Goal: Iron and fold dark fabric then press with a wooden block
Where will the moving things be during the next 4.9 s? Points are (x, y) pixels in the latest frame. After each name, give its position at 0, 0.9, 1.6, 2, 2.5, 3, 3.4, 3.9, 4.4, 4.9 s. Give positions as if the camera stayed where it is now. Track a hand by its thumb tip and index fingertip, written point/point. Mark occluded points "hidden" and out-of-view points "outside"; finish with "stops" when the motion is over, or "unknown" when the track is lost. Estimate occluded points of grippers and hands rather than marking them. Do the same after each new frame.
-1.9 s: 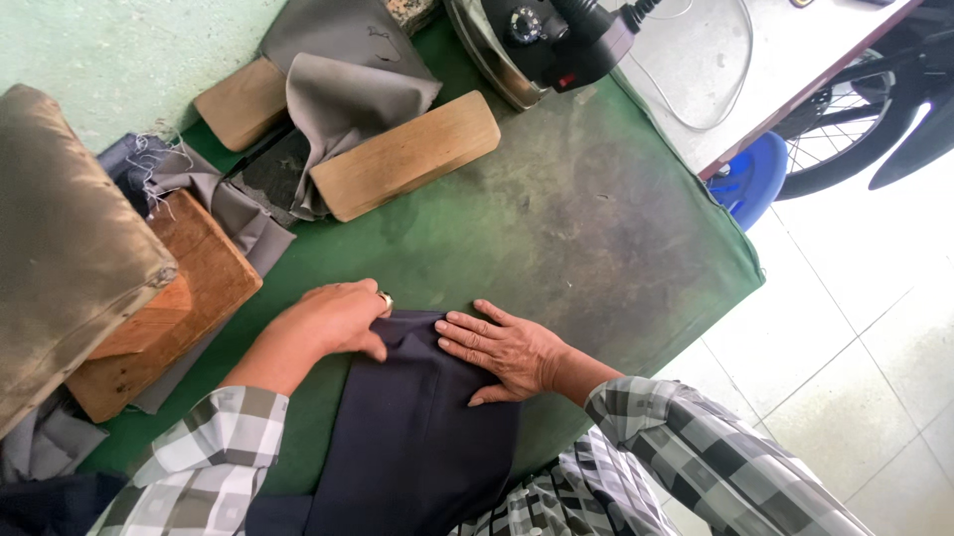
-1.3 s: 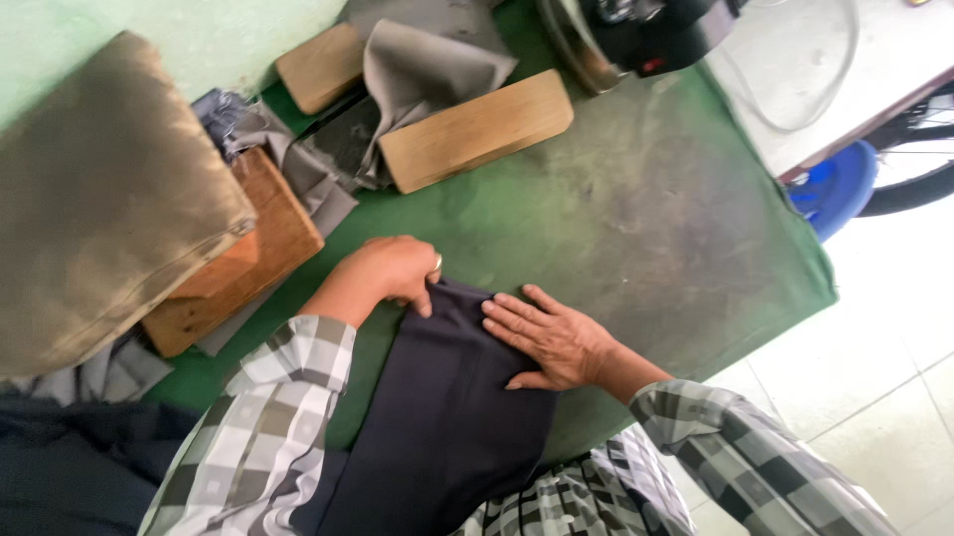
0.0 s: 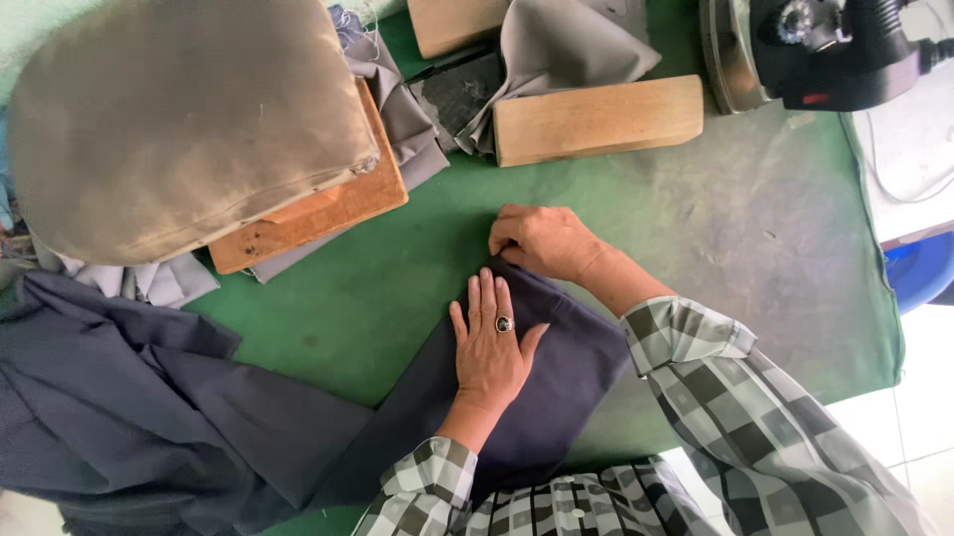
dark navy trousers: (417, 409) (418, 401) (421, 397) (419, 401) (427, 394) (431, 393) (429, 388) (427, 390) (437, 403) (445, 428)
left hand: (546, 325)/(502, 278) (540, 309)/(506, 270) (532, 303)/(511, 266) (539, 299)/(520, 257) (564, 312)/(519, 258) (558, 303)/(523, 265) (557, 304)/(523, 262) (578, 323)/(519, 261) (595, 324)/(512, 265) (599, 316)/(508, 258)
right hand: (502, 257)/(503, 249) (503, 246)/(497, 241) (542, 253)/(536, 246) (532, 381)/(544, 308) (573, 414)/(605, 350) (574, 392)/(606, 339) (575, 393)/(606, 339) (575, 402)/(600, 342) (630, 417)/(623, 366) (633, 400)/(618, 359)

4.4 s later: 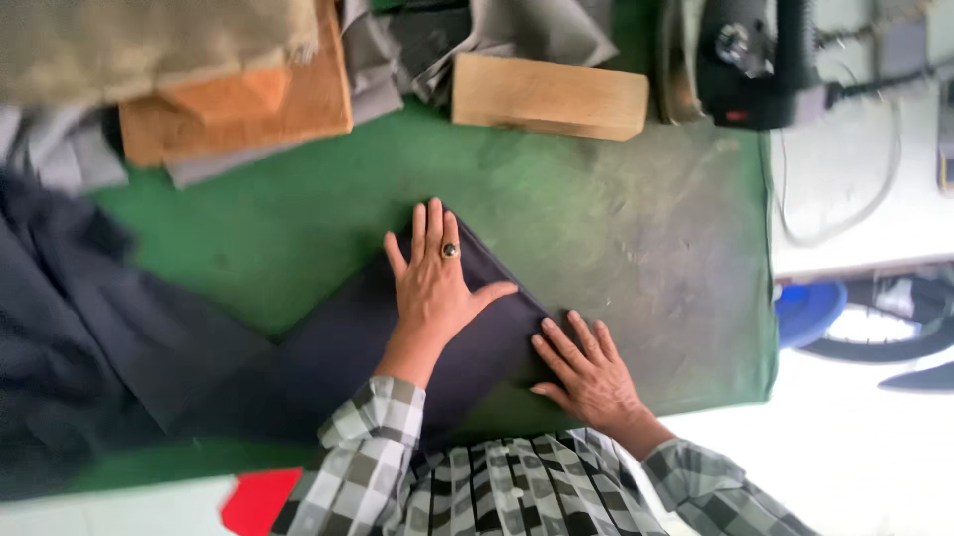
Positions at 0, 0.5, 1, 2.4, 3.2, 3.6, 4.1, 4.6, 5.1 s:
dark navy trousers: (343, 335) (344, 360) (339, 361) (335, 360) (332, 361) (334, 360) (332, 357) (328, 352) (329, 363)
black steam iron: (741, 57) (741, 57) (741, 57) (741, 57) (741, 57) (741, 57) (741, 57) (741, 57) (744, 162)
right hand: (530, 390)/(533, 338) (535, 372)/(529, 330) (538, 371)/(528, 338) (532, 347)/(526, 340) (530, 334)/(546, 341) (515, 387)/(509, 322) (528, 397)/(519, 326) (707, 55)/outside (777, 73)/(787, 182)

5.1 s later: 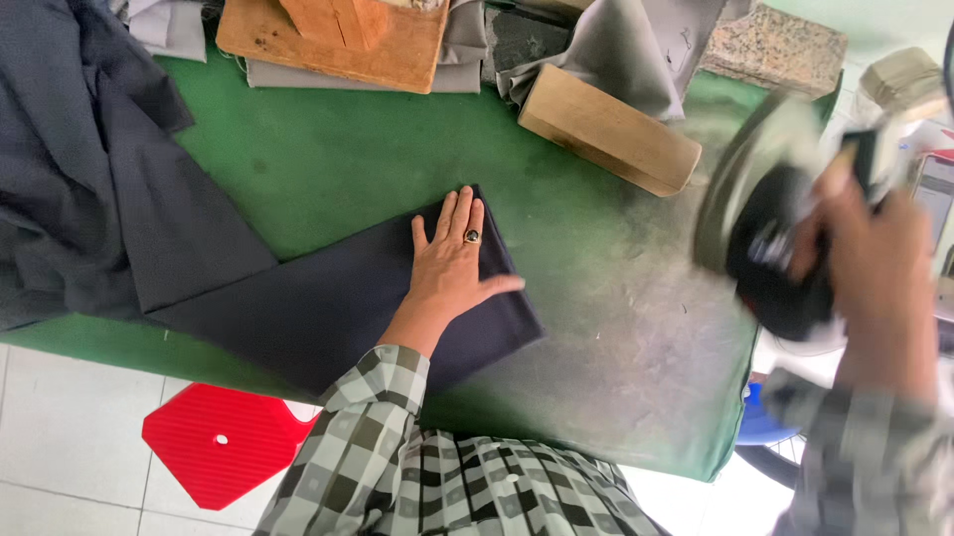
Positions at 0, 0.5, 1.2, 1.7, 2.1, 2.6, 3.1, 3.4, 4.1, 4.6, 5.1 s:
dark navy trousers: (331, 305) (321, 295) (315, 299) (322, 309) (320, 309) (307, 309) (306, 304) (305, 306) (306, 304) (305, 309) (285, 310)
black steam iron: (783, 223) (547, 327) (575, 356) (588, 374) (595, 378) (578, 312) (517, 261) (514, 247) (524, 237) (526, 227) (445, 255)
left hand: (524, 281)/(476, 200) (480, 233)/(480, 201) (497, 250)/(479, 201) (520, 360)/(514, 307) (526, 373)/(519, 315) (458, 250)/(443, 205) (465, 251)/(454, 202) (463, 250)/(442, 207) (441, 238)/(403, 196) (438, 235)/(404, 196) (387, 254)/(352, 217)
right hand: (825, 165)/(808, 263) (518, 311)/(560, 318) (552, 341)/(588, 346) (558, 375)/(604, 380) (568, 383)/(611, 388) (543, 283)/(596, 287) (482, 224)/(530, 228) (474, 201)/(532, 201) (488, 193)/(536, 201) (483, 191)/(541, 183) (384, 233)/(437, 227)

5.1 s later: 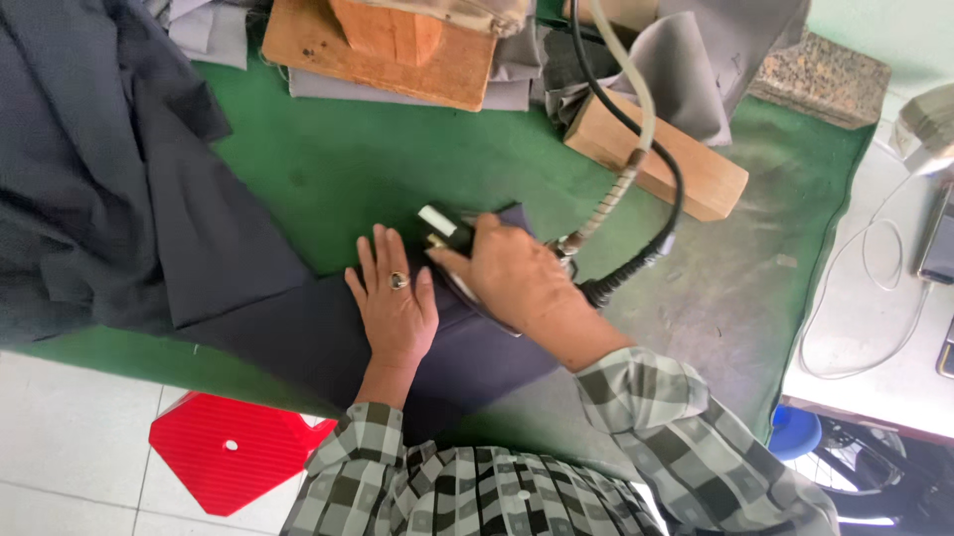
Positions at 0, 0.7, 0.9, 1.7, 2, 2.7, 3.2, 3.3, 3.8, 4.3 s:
dark navy trousers: (325, 328) (323, 330) (324, 329) (353, 321) stops
black steam iron: (492, 275) (570, 267) (572, 267) (583, 283) (586, 280) (639, 297) (639, 355) (620, 369) (607, 370) (620, 369)
long wooden block: (659, 155) (659, 155) (659, 155) (663, 158) (611, 129) (529, 213) (526, 210) stops
left hand: (426, 271)/(393, 233) (443, 269)/(409, 230) (443, 268)/(409, 230) (633, 182)/(655, 151) (595, 178)/(597, 109) (553, 213)/(516, 153) (556, 193)/(517, 145) (554, 195)/(516, 146) (552, 199)/(516, 145) (547, 199)/(528, 147)
right hand: (435, 254)/(484, 247) (541, 223)/(586, 224) (543, 223)/(587, 227) (550, 245)/(588, 238) (558, 249)/(595, 242) (615, 257)/(646, 265) (618, 348)/(655, 354) (610, 376)/(649, 376) (588, 378)/(629, 374) (602, 370)/(651, 365)

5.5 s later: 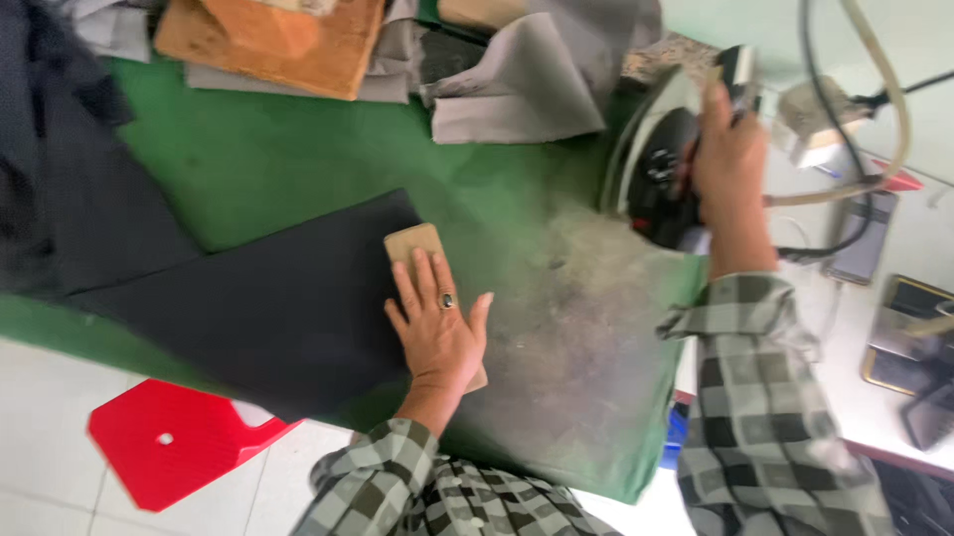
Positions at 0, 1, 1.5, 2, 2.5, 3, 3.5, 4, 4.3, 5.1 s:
dark navy trousers: (261, 305) (239, 292) (239, 293) (232, 295) (218, 285) (200, 275) outside outside outside (150, 287)
long wooden block: (437, 308) (404, 344) (391, 331) (443, 186) (444, 155) (444, 155) (444, 155) (444, 155) (444, 155) (503, 174)
padded pressing board with wooden base: (273, 33) (273, 33) (273, 33) (273, 33) (273, 33) (273, 33) outside outside outside outside
folded grey press cloth: (298, 92) (298, 92) (298, 92) (298, 92) (298, 92) (298, 92) (395, 91) (365, 138) (382, 168) (382, 166)
crumpled grey fabric scrap: (519, 92) (519, 92) (519, 92) (519, 92) (519, 92) (504, 67) (492, 48) stops
left hand: (488, 295)/(434, 255) (426, 256)/(428, 207) (422, 251)/(421, 203) (368, 224)/(350, 203) (384, 231)/(375, 192) (390, 208)/(391, 202) outside outside outside (334, 239)/(324, 231)
right hand: (718, 86)/(697, 135) (428, 347)/(436, 310) (423, 345)/(432, 310) (466, 202)/(481, 172) (376, 218)/(377, 208) (461, 156)/(469, 103) (405, 83)/(415, 98) (447, 212)/(448, 218) (434, 233)/(442, 230) (503, 235)/(520, 181)

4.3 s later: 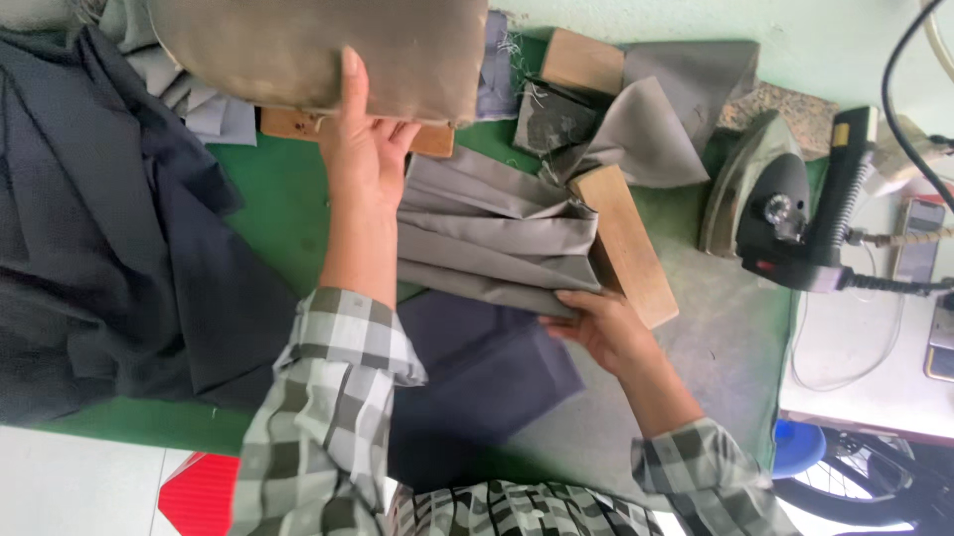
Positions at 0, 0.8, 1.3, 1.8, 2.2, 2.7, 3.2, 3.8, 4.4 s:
dark navy trousers: (246, 342) (338, 395) (331, 401) (323, 443) (294, 485) (316, 466) (287, 435) (235, 441) outside
long wooden block: (626, 246) (626, 235) (659, 202) stops
padded pressing board with wooden base: (328, 67) (348, 93) stops
folded grey press cloth: (499, 235) (489, 230) (487, 225) (550, 259) (561, 350) (549, 370) (523, 368) (523, 368) (529, 391)
left hand: (351, 63)/(371, 56) (447, 305)/(436, 298) (458, 299)/(444, 298) (487, 362)/(472, 355) (469, 373)/(488, 343) (492, 489)/(506, 470) (441, 472)/(448, 451) (408, 452)/(411, 438) (516, 408)/(506, 407)
right hand: (558, 295)/(557, 288) (607, 284)/(627, 234) (545, 238)/(562, 238) (627, 265)/(628, 262) (608, 410)/(605, 403) (566, 354)/(569, 350) (567, 186)/(577, 147) (636, 185)/(610, 203) (558, 343)/(537, 337)

